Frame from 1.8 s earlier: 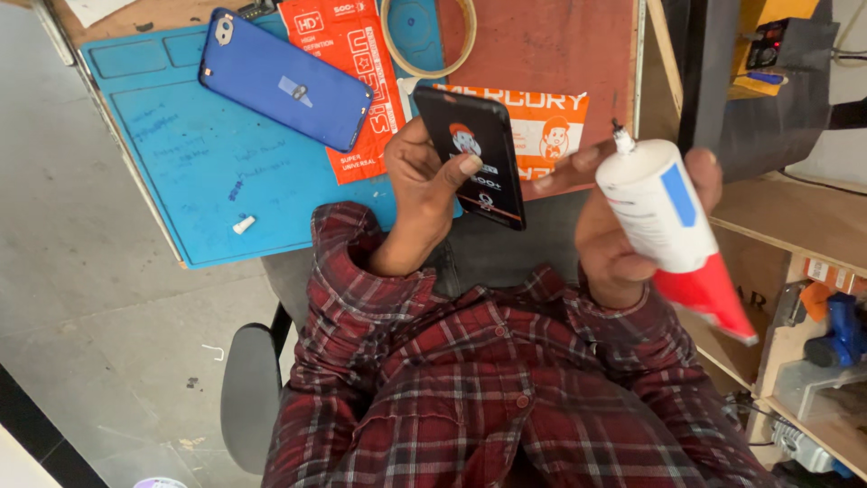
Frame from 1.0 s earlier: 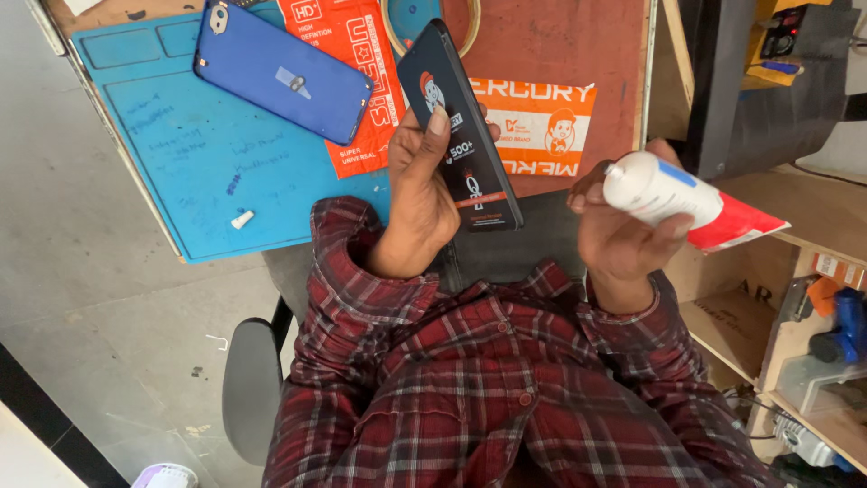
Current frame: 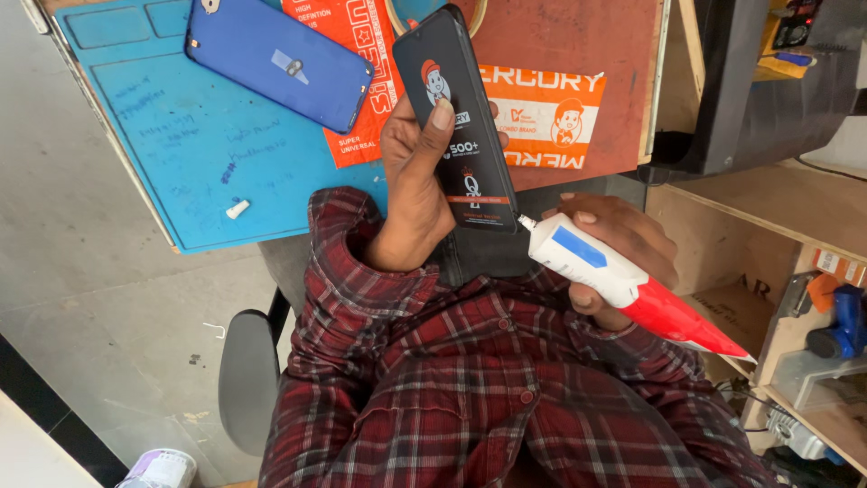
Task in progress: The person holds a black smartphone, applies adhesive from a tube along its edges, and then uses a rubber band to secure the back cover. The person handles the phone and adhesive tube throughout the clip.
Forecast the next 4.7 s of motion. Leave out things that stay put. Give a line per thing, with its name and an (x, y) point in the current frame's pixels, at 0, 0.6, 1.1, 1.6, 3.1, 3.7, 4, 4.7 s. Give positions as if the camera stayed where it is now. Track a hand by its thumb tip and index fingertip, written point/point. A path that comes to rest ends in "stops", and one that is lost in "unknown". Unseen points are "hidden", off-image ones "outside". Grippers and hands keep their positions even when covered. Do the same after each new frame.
red and white adhesive tube: (626, 283) (620, 299) (622, 298) (618, 310) (598, 318) stops
left hand: (447, 107)/(461, 91) (447, 107)/(455, 90) (443, 106)/(451, 89) (443, 106)/(447, 80) (436, 103)/(444, 84) (435, 99)/(439, 77) (436, 101)/(444, 85) (433, 102)/(443, 86)
right hand: (571, 301)/(575, 217) (559, 295)/(576, 227) (560, 286)/(579, 220) (558, 293)/(579, 230) (536, 298)/(562, 240) (529, 297)/(557, 237) (531, 297)/(558, 237) (535, 295)/(564, 235)

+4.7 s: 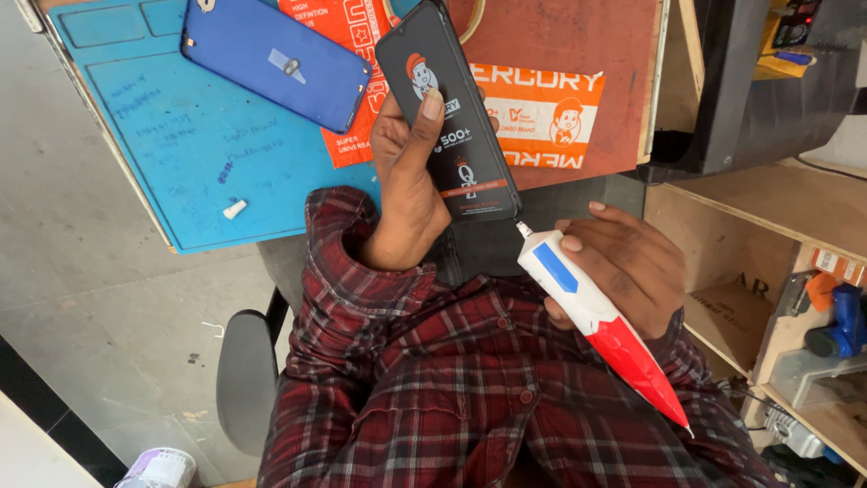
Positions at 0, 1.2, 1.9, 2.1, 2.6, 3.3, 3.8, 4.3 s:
black smartphone with printed screen film: (448, 111) (450, 113) (450, 112) (451, 111) (450, 112) (447, 112) (461, 125) (456, 116)
red and white adhesive tube: (600, 319) (606, 311) (628, 305) (679, 239) (639, 260) (651, 285) (731, 194) (668, 278)
left hand: (435, 101)/(445, 85) (436, 101)/(443, 79) (437, 103)/(445, 86) (438, 100)/(452, 97) (440, 101)/(450, 87) (435, 102)/(450, 90) (434, 119)/(441, 72) (430, 127)/(439, 112)
right hand: (537, 296)/(567, 236) (544, 291)/(577, 228) (566, 302)/(590, 228) (657, 289)/(683, 159) (613, 309)/(657, 194) (634, 246)/(623, 208) (766, 227)/(744, 135) (639, 301)/(641, 213)

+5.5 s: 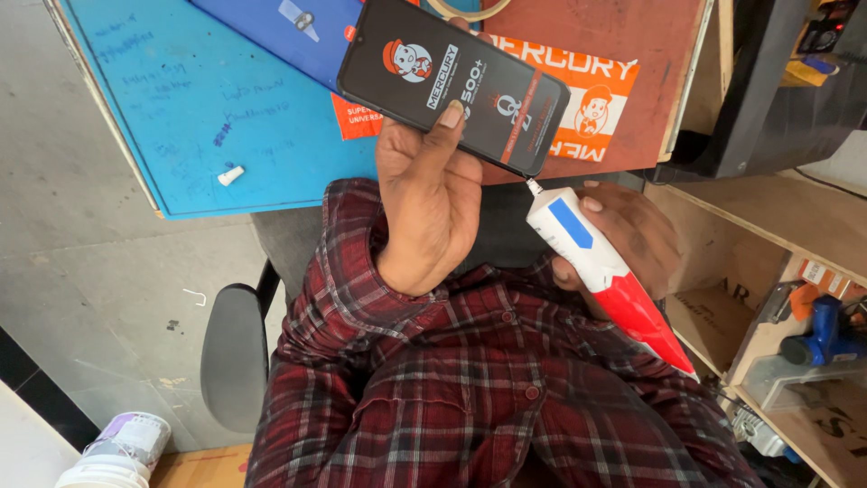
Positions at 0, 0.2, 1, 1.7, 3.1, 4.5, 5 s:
black smartphone with printed screen film: (454, 85) (453, 85) (450, 85) (453, 84) (458, 85) (469, 95) (474, 96)
red and white adhesive tube: (606, 272) (601, 271) (608, 278) (613, 277) (616, 281) (621, 291) (625, 295)
left hand: (452, 115)/(445, 89) (454, 116)/(438, 80) (449, 114)/(443, 103) (448, 113)/(442, 90) (453, 111)/(442, 62) (445, 112)/(450, 76) (449, 113)/(448, 78)
right hand: (547, 260)/(586, 197) (543, 262)/(582, 202) (552, 254)/(593, 203) (557, 257)/(596, 201) (560, 268)/(605, 210) (564, 279)/(605, 217) (569, 285)/(611, 222)

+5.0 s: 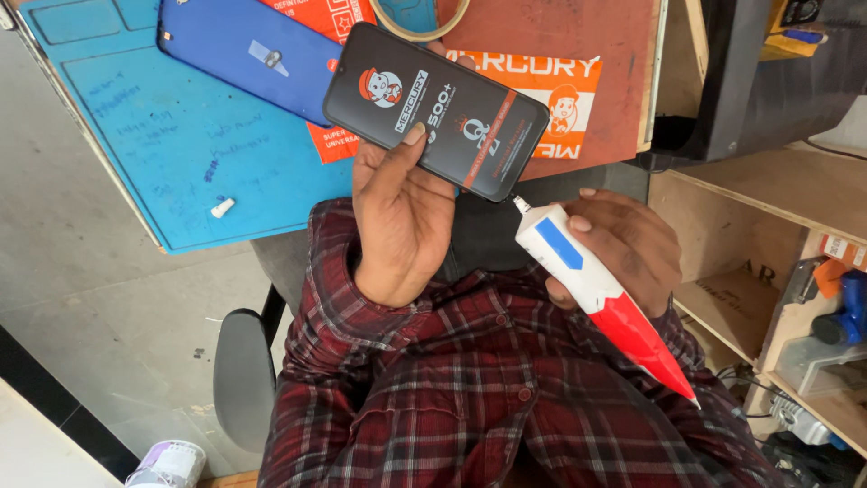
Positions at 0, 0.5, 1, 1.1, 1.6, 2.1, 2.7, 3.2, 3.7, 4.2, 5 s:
black smartphone with printed screen film: (436, 111) (437, 112) (437, 111) (437, 112) (434, 113) (434, 113) (440, 109) (472, 91) (555, 68) (515, 109) (515, 109)
red and white adhesive tube: (600, 294) (600, 296) (593, 305) (591, 306) (585, 305) (589, 305) (638, 284) (796, 133) (727, 113) (417, 247) (251, 280)
small white tube cap: (222, 207) (222, 207) (222, 207) (222, 207) (222, 207) (222, 207) (222, 207) (222, 207) (222, 207) (222, 207) (251, 258)
left hand: (414, 131)/(409, 97) (413, 133)/(409, 103) (415, 134)/(414, 98) (415, 129)/(413, 96) (412, 133)/(410, 101) (411, 133)/(409, 97) (418, 130)/(416, 97) (482, 104)/(475, 52) (536, 69)/(548, 28) (459, 291)/(429, 255) (295, 275)/(232, 239)
right hand: (545, 288)/(580, 223) (544, 289)/(577, 222) (532, 295)/(568, 232) (533, 294)/(568, 230) (525, 292)/(561, 231) (530, 289)/(565, 228) (582, 286)/(604, 222) (829, 151)/(768, 121) (791, 121)/(707, 99) (449, 226)/(405, 208) (282, 234)/(274, 217)

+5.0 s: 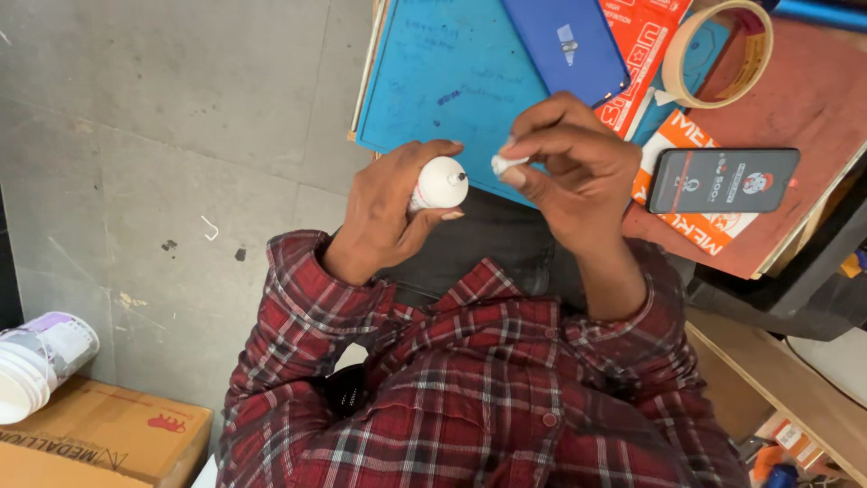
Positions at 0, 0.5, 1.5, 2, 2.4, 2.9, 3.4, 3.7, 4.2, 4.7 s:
red and white adhesive tube: (433, 187) (442, 192) (441, 188) (443, 187) (444, 186) (439, 185) (436, 183) (415, 165) (458, 117) (458, 117)
small white tube cap: (507, 164) (501, 177) (493, 178) (493, 174) (495, 173) (496, 181) (488, 171) (495, 169) (519, 152) (519, 152)
left hand: (465, 205)/(453, 146) (474, 216)/(465, 150) (472, 213)/(460, 148) (474, 212)/(460, 148) (475, 211)/(463, 148) (465, 205)/(459, 136) (463, 204)/(464, 129) (466, 191)/(484, 118) outside outside
right hand: (510, 164)/(513, 147) (503, 178)/(499, 163) (499, 176)/(494, 164) (500, 171)/(494, 159) (502, 170)/(495, 160) (520, 176)/(503, 165) (479, 189)/(487, 154) (503, 172)/(506, 166) (572, 173)/(573, 145) (610, 214)/(618, 195)

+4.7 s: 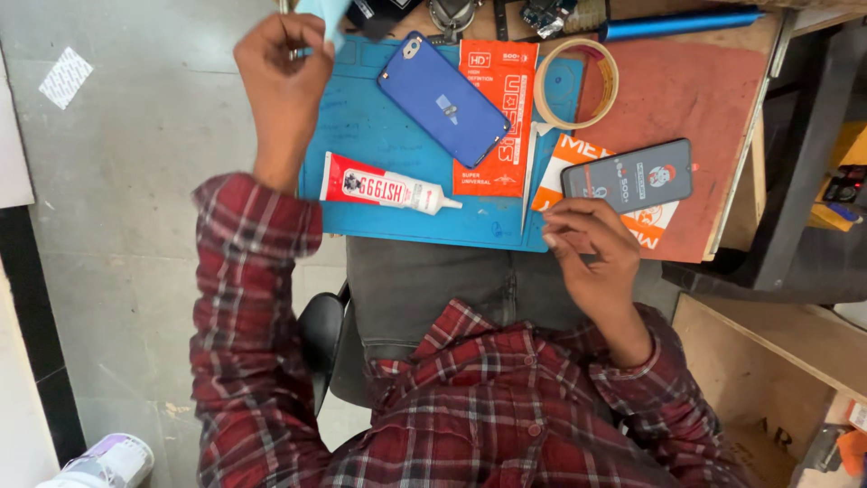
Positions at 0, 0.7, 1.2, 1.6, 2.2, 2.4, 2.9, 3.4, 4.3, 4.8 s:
black smartphone with printed screen film: (627, 179) (627, 179) (627, 179) (627, 179) (627, 179) (627, 179) (627, 179) (627, 179) (630, 181) (558, 188)
light blue cleaning cloth: (322, 19) (380, 174) (421, 248) hidden hidden hidden (521, 274) (413, 102) (434, 95) (434, 95)
left hand: (330, 38)/(323, 46) (395, 193)/(386, 183) (429, 253)/(423, 247) (453, 278)/(439, 272) (456, 268)/(441, 267) (463, 262)/(461, 255) (514, 284)/(520, 273) (448, 139)/(443, 123) (604, 185)/(617, 148) (538, 204)/(524, 181)
right hand: (551, 234)/(550, 217) (593, 195)/(554, 136) (520, 263)/(519, 238) (704, 137)/(750, 79) (730, 156)/(744, 111) (725, 203)/(766, 153) (520, 282)/(519, 270) (554, 276)/(563, 270) (689, 240)/(693, 240) (699, 28)/(711, 5)

